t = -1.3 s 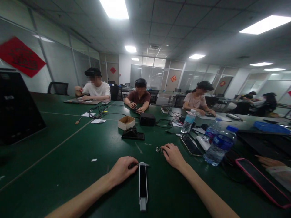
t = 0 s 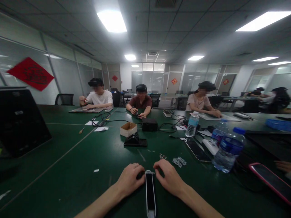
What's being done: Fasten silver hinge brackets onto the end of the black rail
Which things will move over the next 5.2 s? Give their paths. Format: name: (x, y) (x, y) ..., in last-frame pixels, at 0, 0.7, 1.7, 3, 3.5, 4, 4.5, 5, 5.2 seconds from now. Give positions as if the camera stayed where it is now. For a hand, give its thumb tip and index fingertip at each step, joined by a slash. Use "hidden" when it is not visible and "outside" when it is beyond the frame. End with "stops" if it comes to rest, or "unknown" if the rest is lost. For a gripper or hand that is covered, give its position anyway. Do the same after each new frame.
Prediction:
right hand: (158, 170)/(154, 170) (153, 174)/(149, 176) (159, 175)/(156, 175) (158, 175)/(155, 174) (158, 175)/(155, 175) (158, 175)/(155, 175) (170, 156)/(169, 157) (166, 158)/(168, 158) (165, 159)/(167, 159)

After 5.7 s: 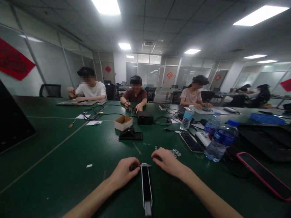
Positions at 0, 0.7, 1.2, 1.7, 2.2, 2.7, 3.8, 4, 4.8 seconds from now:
right hand: (155, 159)/(152, 158) (154, 168)/(151, 166) (151, 168)/(148, 166) (153, 169)/(150, 163) (161, 153)/(159, 148) (161, 150)/(160, 152) (156, 164)/(152, 164) (156, 165)/(151, 164) (155, 167)/(150, 166)

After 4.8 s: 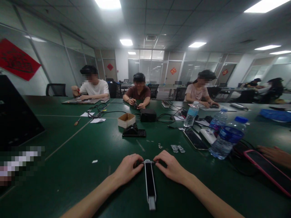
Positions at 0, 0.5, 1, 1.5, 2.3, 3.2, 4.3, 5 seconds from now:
right hand: (158, 163)/(154, 162) (155, 162)/(152, 162) (152, 160)/(150, 162) (149, 158)/(151, 160) (148, 159)/(152, 160) (148, 162)/(146, 164) (150, 165)/(147, 162) (168, 147)/(166, 144)

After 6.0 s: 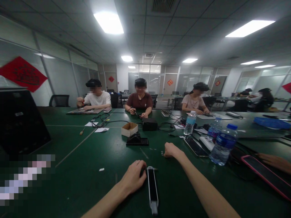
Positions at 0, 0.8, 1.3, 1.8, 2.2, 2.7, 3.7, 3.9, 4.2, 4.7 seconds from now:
right hand: (165, 157)/(165, 152) (164, 158)/(166, 158) (165, 158)/(166, 158) unknown

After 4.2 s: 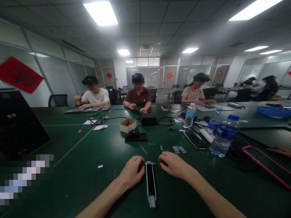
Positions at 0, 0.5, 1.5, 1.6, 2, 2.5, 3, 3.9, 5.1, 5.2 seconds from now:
right hand: (161, 164)/(160, 165) (161, 164)/(160, 165) (161, 164)/(160, 165) (161, 164)/(160, 165) (161, 162)/(160, 164) (155, 157)/(154, 160) (148, 163)/(150, 165) (155, 166)/(154, 164) stops

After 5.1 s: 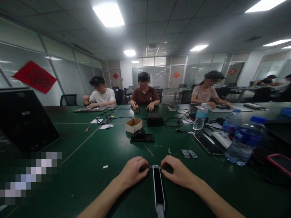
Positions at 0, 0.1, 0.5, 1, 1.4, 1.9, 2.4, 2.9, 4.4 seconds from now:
right hand: (163, 170)/(161, 169) (163, 171)/(161, 169) (163, 170)/(161, 169) (163, 170)/(162, 169) (163, 170)/(161, 167) (162, 170)/(161, 169) (177, 153)/(174, 151) (176, 154)/(174, 154) (165, 170)/(163, 170)

